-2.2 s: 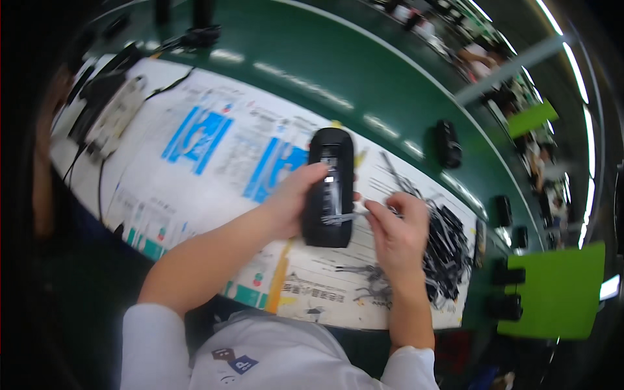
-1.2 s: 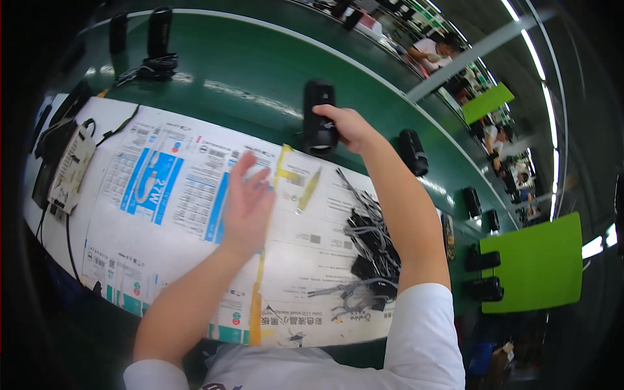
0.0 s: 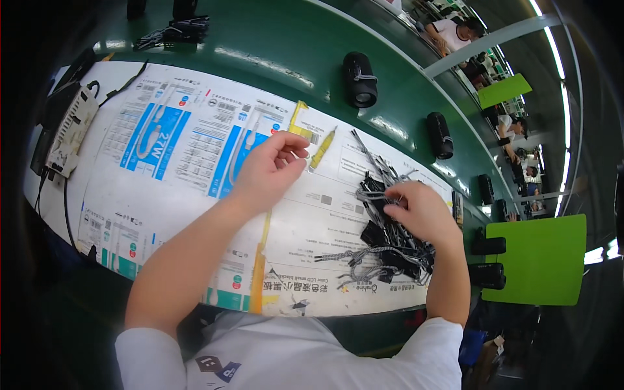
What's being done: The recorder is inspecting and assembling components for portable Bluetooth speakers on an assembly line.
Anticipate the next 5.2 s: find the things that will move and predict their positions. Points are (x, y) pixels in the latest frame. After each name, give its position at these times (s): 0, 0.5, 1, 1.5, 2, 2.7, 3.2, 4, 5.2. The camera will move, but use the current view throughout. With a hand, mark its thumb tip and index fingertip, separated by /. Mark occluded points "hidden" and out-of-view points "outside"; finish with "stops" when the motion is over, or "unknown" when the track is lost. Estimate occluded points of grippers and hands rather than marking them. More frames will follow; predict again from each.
black cylindrical speaker: (184, 7) (184, 7) (184, 7) (184, 7) (184, 7) (184, 7) (184, 7) (184, 7) (285, 16)
black button panel with lanyard: hidden hidden hidden (342, 160) (270, 105) (275, 111) (275, 98) (410, 221) (450, 234)
bundle of black panels with lanyards: (177, 32) (177, 32) (177, 32) (177, 32) (177, 32) (208, 43) (363, 185) hidden hidden
left hand: (302, 164)/(306, 149) (304, 165)/(305, 153) (309, 170)/(310, 157) (330, 202)/(338, 175) (283, 127)/(294, 136) (286, 133)/(296, 142) (288, 126)/(296, 138) (349, 256)/(335, 240) (264, 2)/outside
right hand: (391, 209)/(393, 195) (388, 190)/(396, 193) (383, 210)/(390, 202) (337, 172)/(344, 162) (238, 53)/(247, 30) (238, 58)/(248, 42) (396, 207)/(399, 174) (420, 208)/(411, 191) (442, 249)/(434, 217)

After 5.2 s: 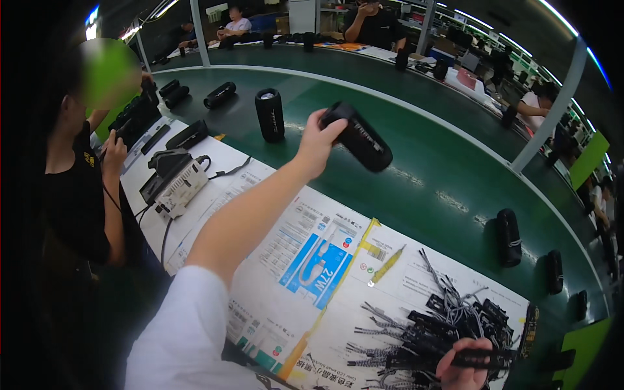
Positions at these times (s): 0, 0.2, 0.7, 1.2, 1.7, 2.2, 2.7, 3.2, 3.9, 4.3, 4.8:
black cylindrical speaker: (357, 136) (358, 203) (350, 318) (355, 335) (329, 314) (317, 304) (330, 312) (331, 306) (334, 318) (343, 322) (436, 330)
black button panel with lanyard: (485, 359) (454, 363) (413, 344) (452, 298) (441, 300) (392, 302) (375, 296) (372, 290) (349, 311) (342, 315) (448, 310)
left hand: (342, 120)/(335, 111) (324, 169)/(338, 163) (350, 270)/(358, 235) (365, 317)/(387, 302) (371, 288)/(379, 262) (352, 261)/(359, 248) (346, 278)/(359, 261) (365, 295)/(356, 257) (347, 295)/(380, 295) (336, 302)/(374, 286) (346, 274)/(364, 259)
right hand: (470, 374)/(476, 340) (443, 381)/(447, 348) (392, 365)/(398, 336) (433, 324)/(435, 297) (439, 320)/(432, 292) (375, 330)/(396, 306) (364, 326)/(380, 305) (363, 329)/(376, 306) (399, 323)/(391, 313) (358, 342)/(366, 297) (431, 334)/(437, 295)

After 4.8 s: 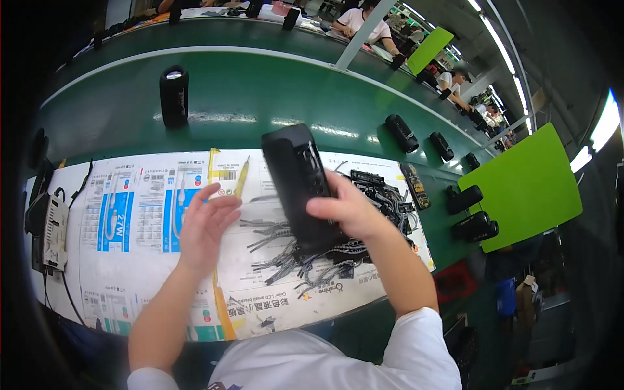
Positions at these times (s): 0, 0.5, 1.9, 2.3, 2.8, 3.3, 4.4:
black cylindrical speaker: (301, 188) (316, 107) hidden (380, 131) stops
black cylindrical speaker: (175, 97) (175, 97) (220, 123) (241, 161) (199, 174) (205, 182) (218, 195)
black button panel with lanyard: (312, 180) (323, 104) hidden hidden hidden hidden hidden
black button panel with lanyard: hidden hidden hidden hidden hidden (314, 227) (378, 176)
left hand: (207, 204)/(217, 186) (233, 216)/(238, 198) (189, 185)/(182, 165) (182, 181)/(203, 171) (189, 202)/(192, 165) (187, 194)/(203, 162) (196, 185)/(199, 166)
right hand: (309, 206)/(296, 177) (315, 110)/(330, 116) (218, 85)/(234, 90) (240, 103)/(244, 126) (256, 172)/(249, 194) (322, 243)/(311, 220) (384, 162)/(383, 143)

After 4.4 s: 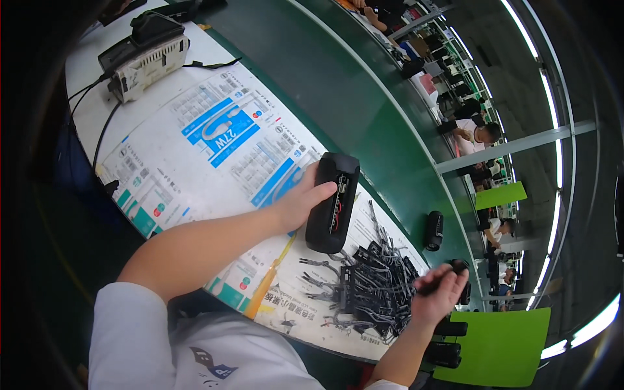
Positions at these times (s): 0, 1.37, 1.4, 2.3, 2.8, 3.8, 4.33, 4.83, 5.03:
black cylindrical speaker: (332, 203) (332, 196) (334, 197) (327, 194) (349, 204) (366, 150) (392, 155) (417, 193) (417, 193)
black button panel with lanyard: (442, 278) (348, 197) (349, 198) (336, 194) (318, 182) (359, 142) (394, 152) hidden hidden
left hand: (334, 184)/(333, 167) (334, 189)/(331, 162) (335, 189)/(331, 163) (334, 181)/(329, 163) (317, 157)/(347, 168) (309, 156)/(315, 150) (329, 193)/(327, 192) (367, 341)/(349, 348) (342, 349)/(327, 356)
right hand: (453, 273)/(458, 261) (338, 220)/(352, 196) (338, 220)/(352, 196) (327, 230)/(344, 224) (359, 220)/(362, 215) (353, 146)/(348, 146) (385, 150)/(389, 159) (418, 156)/(413, 171) (441, 182)/(439, 182)

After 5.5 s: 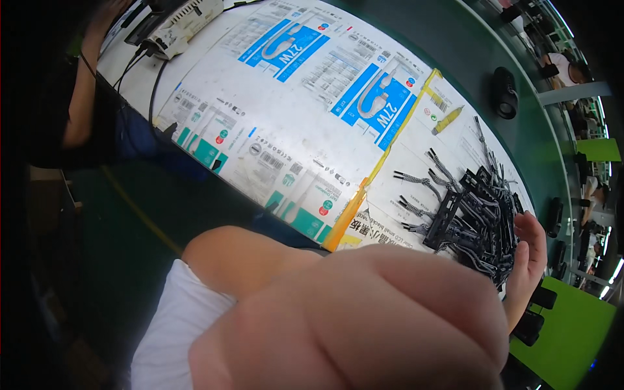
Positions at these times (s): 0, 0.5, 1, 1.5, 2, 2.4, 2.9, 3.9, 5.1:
black cylindrical speaker: outside outside outside outside outside outside (408, 0) (420, 104) (466, 105)
black button panel with lanyard: hidden hidden hidden hidden hidden hidden hidden (490, 187) (528, 139)
left hand: (391, 331)/(377, 335) (301, 274)/(297, 278) (281, 267)/(281, 268) (357, 189)/(366, 183) (365, 106)/(377, 80) (402, 8)/outside (425, 1)/outside (418, 82)/(427, 88) (427, 109)/(441, 89)
right hand: (521, 241)/(527, 214) (503, 232)/(513, 203) (494, 229)/(504, 200) (480, 211)/(489, 183) (488, 159)/(494, 156) (484, 164)/(490, 163) (488, 163)/(490, 160) (493, 192)/(499, 185) (527, 144)/(522, 125)

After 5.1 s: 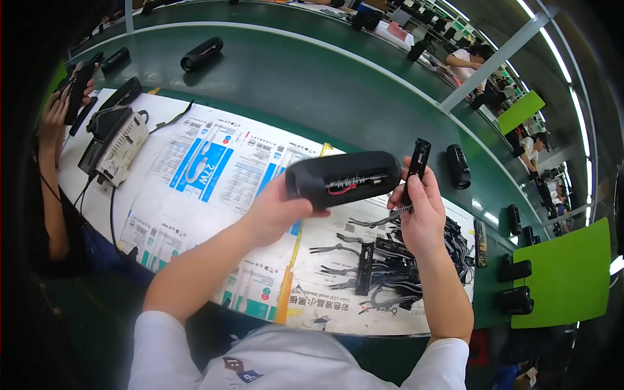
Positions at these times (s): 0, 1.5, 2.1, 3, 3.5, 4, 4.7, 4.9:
black cylindrical speaker: (343, 178) (300, 187) (300, 187) (293, 175) (296, 180) (295, 176) (389, 128) (392, 130)
black button panel with lanyard: (415, 172) (322, 178) (320, 178) (300, 173) (280, 175) (300, 169) (390, 119) (392, 120)
left hand: (308, 201)/(324, 170) (306, 188)/(295, 159) (312, 182)/(296, 159) (287, 158)/(290, 151) (268, 157)/(300, 154) (287, 162)/(286, 144) (302, 171)/(301, 155) (303, 177)/(303, 160)
right hand: (414, 178)/(407, 161) (322, 213)/(327, 182) (323, 225)/(322, 188) (321, 235)/(339, 209) (334, 187)/(333, 180) (292, 190)/(303, 172) (383, 121)/(392, 130) (385, 121)/(396, 132)

